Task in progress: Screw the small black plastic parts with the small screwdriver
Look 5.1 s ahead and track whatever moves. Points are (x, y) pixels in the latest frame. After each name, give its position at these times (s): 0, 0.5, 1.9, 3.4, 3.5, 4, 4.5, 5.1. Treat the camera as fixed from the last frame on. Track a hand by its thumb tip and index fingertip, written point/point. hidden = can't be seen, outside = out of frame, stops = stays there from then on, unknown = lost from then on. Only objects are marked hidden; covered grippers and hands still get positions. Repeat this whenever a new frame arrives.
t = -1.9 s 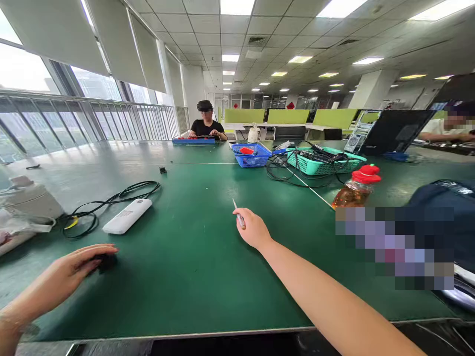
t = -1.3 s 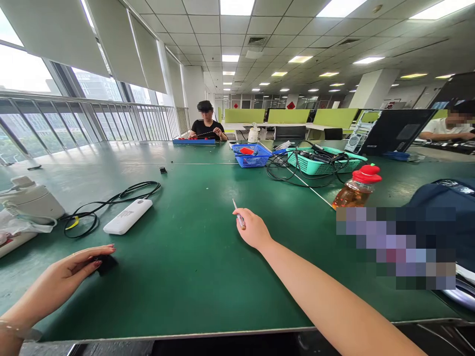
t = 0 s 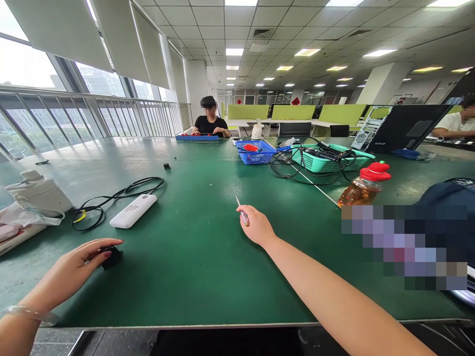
black square plastic base: (111, 257) (112, 259) (118, 259) stops

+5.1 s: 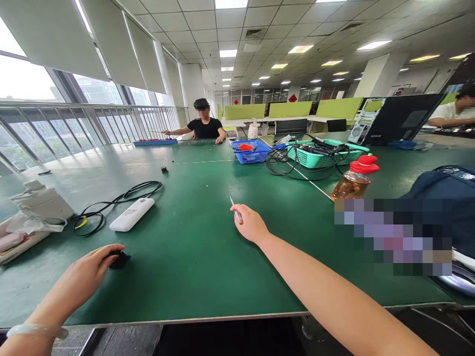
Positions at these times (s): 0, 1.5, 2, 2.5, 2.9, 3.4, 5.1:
black square plastic base: (119, 259) (119, 259) (111, 250) (118, 257) (106, 250) (106, 246) hidden
left hand: (116, 252)/(122, 247) (120, 252)/(123, 248) (108, 245)/(116, 240) (119, 252)/(125, 246) (108, 247)/(112, 239) (114, 246)/(108, 236) unknown

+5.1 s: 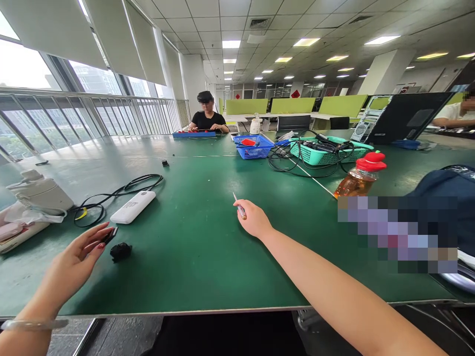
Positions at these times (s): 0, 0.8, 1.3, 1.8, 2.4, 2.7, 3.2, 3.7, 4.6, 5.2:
small clear-handled screwdriver: (240, 207) (240, 207) (239, 207) (238, 205) (252, 198) (236, 208) (244, 200) (254, 198) stops
black square plastic base: hidden (117, 248) (115, 248) (118, 249) (236, 206) (230, 208) (234, 205) (232, 207) stops
black round plastic housing: (121, 251) (123, 247) (123, 247) (126, 248) hidden hidden hidden (230, 205) stops
right hand: (240, 212)/(234, 206) (239, 212)/(233, 207) (239, 212)/(232, 206) (238, 212)/(232, 206) (249, 202)/(245, 197) (238, 213)/(229, 204) (243, 205)/(238, 198) (250, 198)/(247, 200) (253, 195)/(251, 198) (252, 195)/(252, 199)

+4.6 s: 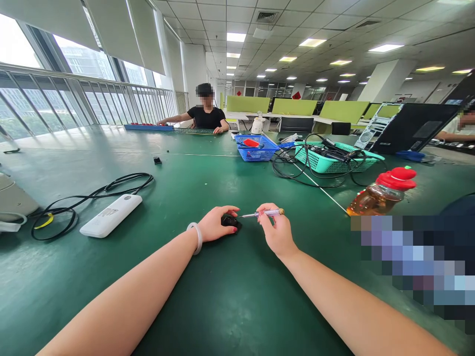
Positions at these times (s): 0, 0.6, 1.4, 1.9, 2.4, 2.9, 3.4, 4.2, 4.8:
left hand: (235, 230)/(239, 211) (233, 229)/(238, 213) (234, 230)/(239, 217) (235, 228)/(238, 218) (234, 227)/(238, 218) (234, 228)/(238, 219) (233, 233)/(238, 224) (234, 232)/(240, 222) (235, 231)/(242, 219)
right hand: (260, 212)/(257, 214) (258, 211)/(258, 215) (258, 210)/(269, 200) (261, 208)/(271, 195) (263, 207)/(273, 197) (265, 206)/(267, 196) (270, 200)/(271, 192) (266, 205)/(268, 201) (267, 203)/(270, 202)

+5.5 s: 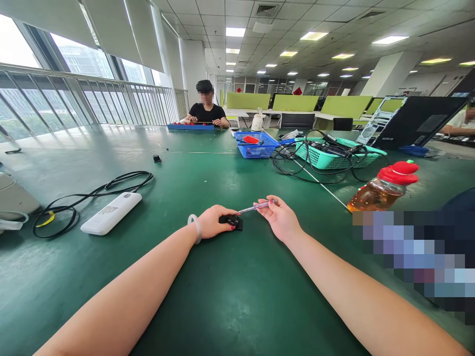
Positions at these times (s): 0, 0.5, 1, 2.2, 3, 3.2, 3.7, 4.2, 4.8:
small clear-handled screwdriver: (258, 207) (257, 208) (258, 219) (217, 251) (212, 258) (204, 266) (217, 243) (217, 242) (229, 231)
small black plastic terminal insert: (234, 221) (232, 222) (230, 238) stops
right hand: (266, 199)/(270, 199) (266, 199)/(268, 199) (266, 199)/(266, 200) (229, 264)/(219, 274) (229, 275)/(221, 288) (228, 283)/(220, 293) (234, 263)/(221, 268) (234, 256)/(222, 259) (246, 243)/(236, 244)

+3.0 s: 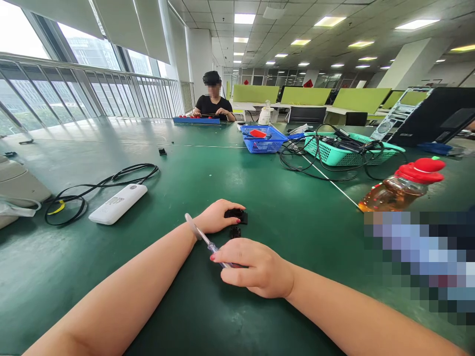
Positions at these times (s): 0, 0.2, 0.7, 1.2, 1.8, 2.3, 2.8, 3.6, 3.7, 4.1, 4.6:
small clear-handled screwdriver: (216, 251) (208, 259) (222, 237) (221, 236) (235, 225) (266, 215) (259, 214) (254, 212) (253, 212) (263, 205) (263, 214)
black square plastic base: (237, 216) (237, 216) (237, 215) (237, 215) (236, 214) (237, 216) (237, 216) (237, 212) (237, 209) (228, 198) (230, 207)
left hand: (239, 220)/(246, 209) (240, 220)/(247, 209) (239, 220)/(246, 209) (239, 220)/(245, 210) (239, 220)/(245, 210) (238, 223)/(246, 210) (237, 223)/(246, 210) (240, 219)/(245, 204) (240, 215)/(246, 203) (224, 200)/(230, 194) (232, 205)/(239, 195)
right hand: (233, 269)/(225, 282) (232, 278)/(224, 287) (238, 258)/(226, 262) (239, 250)/(226, 253) (251, 238)/(241, 238) (272, 213)/(271, 203) (264, 213)/(255, 210) (260, 212)/(252, 209) (259, 213)/(251, 209) (270, 210)/(264, 201) (267, 211)/(260, 200)

